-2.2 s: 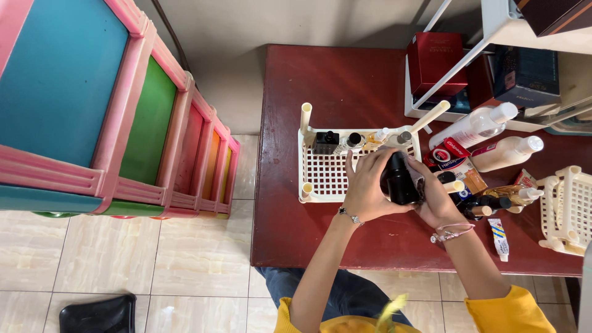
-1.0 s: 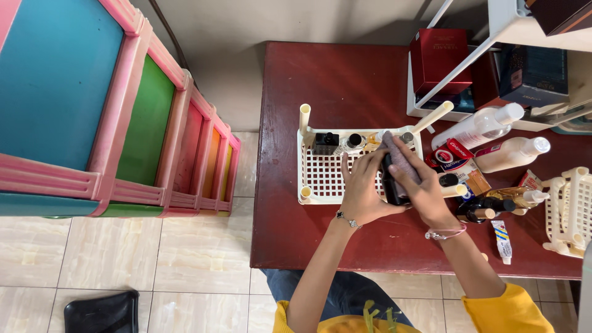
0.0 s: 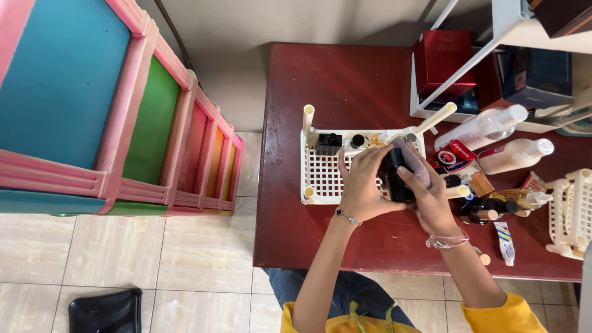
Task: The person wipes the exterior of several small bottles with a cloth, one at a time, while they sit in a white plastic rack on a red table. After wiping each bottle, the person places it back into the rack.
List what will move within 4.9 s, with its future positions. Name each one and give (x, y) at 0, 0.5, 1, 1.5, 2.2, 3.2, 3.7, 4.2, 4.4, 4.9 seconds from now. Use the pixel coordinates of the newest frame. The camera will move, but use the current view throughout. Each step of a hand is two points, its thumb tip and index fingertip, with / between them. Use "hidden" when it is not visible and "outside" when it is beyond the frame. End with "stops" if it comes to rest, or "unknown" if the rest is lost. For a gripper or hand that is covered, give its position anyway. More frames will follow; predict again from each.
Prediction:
black perfume bottle: (398, 178) (397, 185) (396, 184) (391, 186) (399, 181) (400, 188) (400, 182) (398, 185) (403, 196) (400, 189)
mauve cloth: (413, 164) (407, 167) (413, 190) (404, 190) (416, 183) (410, 180) (422, 204) (408, 185) (411, 179) (417, 207)
left hand: (408, 209)/(390, 147) (408, 214)/(389, 156) (408, 215)/(387, 155) (399, 213)/(386, 162) (417, 210)/(384, 150) (412, 221)/(390, 160) (413, 210)/(383, 155) (411, 217)/(395, 161) (411, 223)/(399, 166) (409, 217)/(389, 161)
right hand: (402, 170)/(405, 146) (399, 173)/(400, 152) (400, 180)/(390, 172) (385, 195)/(403, 172) (406, 177)/(394, 162) (401, 176)/(403, 156) (420, 171)/(402, 172) (395, 187)/(412, 156) (401, 177)/(399, 167) (408, 174)/(396, 181)

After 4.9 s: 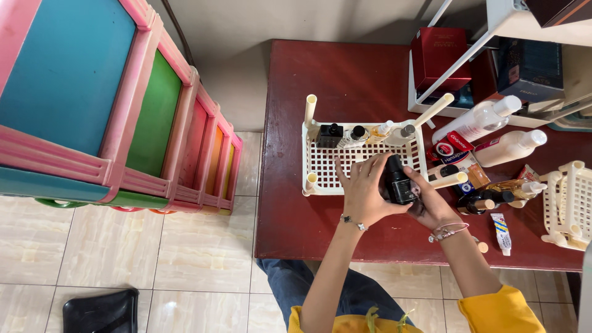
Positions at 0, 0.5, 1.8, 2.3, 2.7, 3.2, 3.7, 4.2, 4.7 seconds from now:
black perfume bottle: (399, 181) (375, 187) (364, 181) (359, 177) (337, 171) (323, 164) (334, 161) stops
mauve cloth: (415, 196) (400, 190) (388, 222) stops
left hand: (408, 208)/(388, 153) (386, 211)/(365, 163) (365, 205)/(363, 156) (362, 193)/(352, 167) (340, 185)/(327, 161) (336, 192)/(316, 165) (348, 211)/(340, 184) (382, 228)/(384, 195) (418, 243)/(424, 213)
right hand: (406, 167)/(395, 175) (389, 185)/(387, 184) (368, 194)/(370, 171) (358, 189)/(370, 165) (342, 179)/(347, 160) (329, 173)/(334, 153) (352, 206)/(354, 176) (392, 221)/(396, 196) (433, 243)/(448, 221)

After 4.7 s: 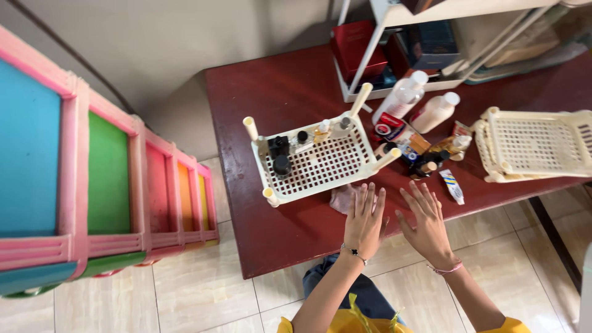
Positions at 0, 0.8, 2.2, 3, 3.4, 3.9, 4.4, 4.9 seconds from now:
black perfume bottle: (432, 159) (432, 159) (470, 174) (383, 208) (351, 214) stops
mauve cloth: (342, 199) (342, 199) (342, 199) (342, 199) (342, 199) (377, 202) (365, 213) (356, 212)
left hand: (386, 218)/(381, 188) (428, 197)/(426, 166) (444, 199)/(459, 163) (392, 232)/(375, 176) (361, 225)/(342, 187) (364, 227)/(340, 187) (362, 231)/(338, 185) (367, 234)/(341, 187)
right hand: (397, 213)/(403, 188) (456, 197)/(471, 168) (477, 178)/(486, 156) (388, 194)/(384, 183) (388, 194)/(388, 180) (386, 201)/(382, 198) (375, 200)/(359, 188) (356, 203)/(353, 182)

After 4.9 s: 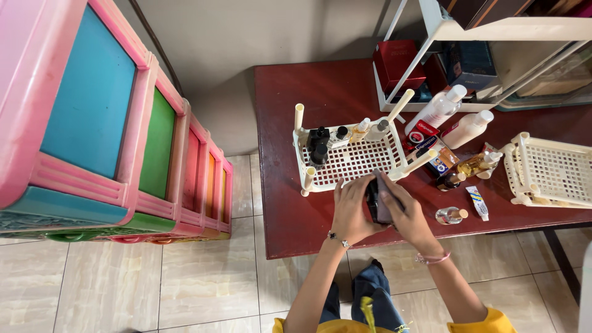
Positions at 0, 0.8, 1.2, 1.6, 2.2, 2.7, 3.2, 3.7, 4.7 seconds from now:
black perfume bottle: (376, 202) (376, 191) (376, 201) (391, 211) (380, 203) (376, 202) (387, 206) (372, 196) (383, 203)
mauve cloth: (386, 199) (391, 199) (389, 203) (402, 215) (398, 220) (390, 209) (405, 212) (386, 207) (395, 203)
left hand: (388, 227)/(371, 177) (393, 218)/(365, 174) (394, 223)/(370, 182) (402, 238)/(380, 187) (394, 229)/(370, 180) (389, 225)/(371, 183) (397, 233)/(377, 182) (382, 217)/(365, 175) (394, 226)/(374, 178)
right hand: (383, 195)/(382, 175) (375, 203)/(386, 173) (374, 205)/(384, 173) (401, 197)/(389, 188) (385, 213)/(392, 193) (372, 210)/(387, 181) (399, 190)/(383, 192) (371, 209)/(383, 182) (393, 181)/(380, 184)

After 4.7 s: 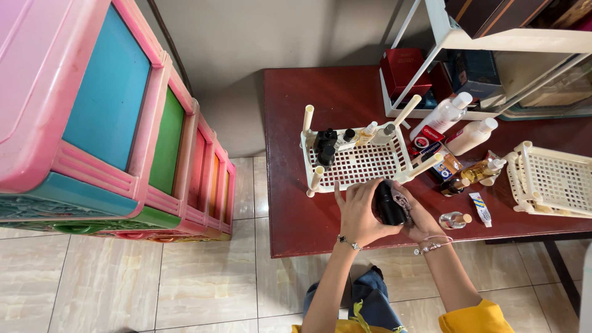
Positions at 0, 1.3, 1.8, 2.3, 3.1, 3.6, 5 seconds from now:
black perfume bottle: (388, 204) (386, 192) (400, 197) (387, 185) (389, 190) (378, 175) (371, 179)
mauve cloth: (401, 203) (396, 191) (410, 197) (400, 187) (404, 197) (397, 191) (382, 179)
left hand: (398, 227)/(381, 179) (401, 216)/(383, 175) (415, 217)/(395, 173) (402, 210)/(381, 165) (401, 208)/(380, 164) (390, 199)/(369, 154) (384, 198)/(366, 159)
right hand: (398, 184)/(385, 187) (381, 203)/(397, 172) (404, 180)/(390, 187) (390, 195)/(393, 174) (406, 181)/(387, 182) (386, 193)/(388, 178) (372, 193)/(376, 161)

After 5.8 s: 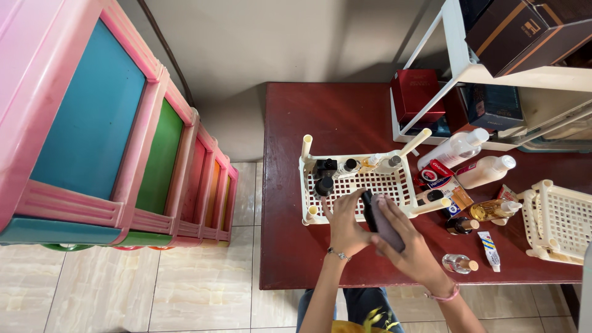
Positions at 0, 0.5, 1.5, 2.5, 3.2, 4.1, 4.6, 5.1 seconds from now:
black perfume bottle: (371, 211) (378, 215) (389, 225) (386, 223) (387, 224) (380, 216) (384, 222) (377, 219)
mauve cloth: (387, 224) (389, 214) (407, 236) (402, 221) (399, 216) (410, 238) (394, 217) (385, 215)
left hand: (383, 235)/(364, 190) (393, 246)/(376, 198) (397, 255)/(384, 201) (399, 253)/(380, 196) (398, 252)/(384, 200) (393, 243)/(369, 191) (396, 253)/(378, 196) (389, 244)/(373, 194)
right hand: (375, 239)/(383, 202) (374, 225)/(385, 199) (401, 221)/(387, 213) (387, 232)/(395, 202) (384, 223)/(395, 191) (433, 225)/(407, 218) (395, 220)/(392, 194) (380, 229)/(377, 201)

